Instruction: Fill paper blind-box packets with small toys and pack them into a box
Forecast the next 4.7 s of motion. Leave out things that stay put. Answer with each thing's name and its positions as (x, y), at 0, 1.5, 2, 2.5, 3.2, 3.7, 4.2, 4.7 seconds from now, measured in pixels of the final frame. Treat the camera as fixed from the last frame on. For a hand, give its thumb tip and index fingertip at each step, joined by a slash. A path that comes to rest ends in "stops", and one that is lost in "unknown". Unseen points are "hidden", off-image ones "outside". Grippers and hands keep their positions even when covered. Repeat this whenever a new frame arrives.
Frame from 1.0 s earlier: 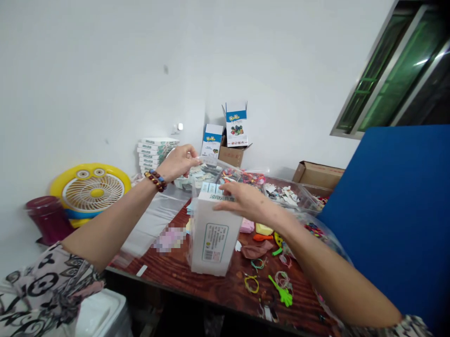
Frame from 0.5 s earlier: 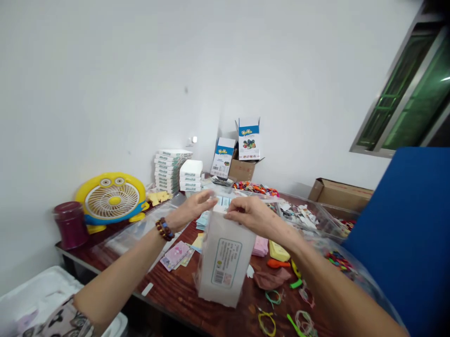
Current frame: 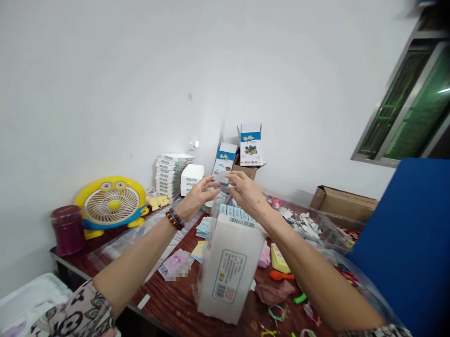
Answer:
clear plastic bag packed with white boxes: (229, 262) (229, 258) (239, 258) (234, 259) (239, 256) (244, 253) (240, 250) (241, 247)
left hand: (221, 188)/(220, 179) (219, 186)/(219, 178) (215, 193)/(220, 184) (231, 226)/(242, 221) (237, 222)/(238, 218) (226, 198)/(225, 205) (207, 226)/(217, 229) (217, 233)/(213, 233)

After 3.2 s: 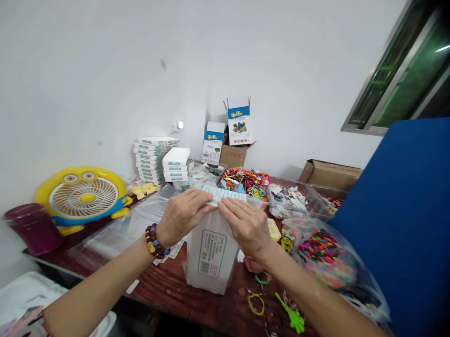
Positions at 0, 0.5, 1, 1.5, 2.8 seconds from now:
clear plastic bag packed with white boxes: (214, 242) (218, 239) (216, 235) (217, 231) (219, 229)
left hand: (212, 206)/(212, 202) (195, 181)/(198, 189) (180, 213)/(191, 216) (185, 221)/(181, 221) (217, 212)/(222, 196)
right hand: (229, 215)/(216, 208) (230, 212)/(218, 206) (227, 217)/(214, 213) (225, 217)/(214, 216) (257, 215)/(259, 222)

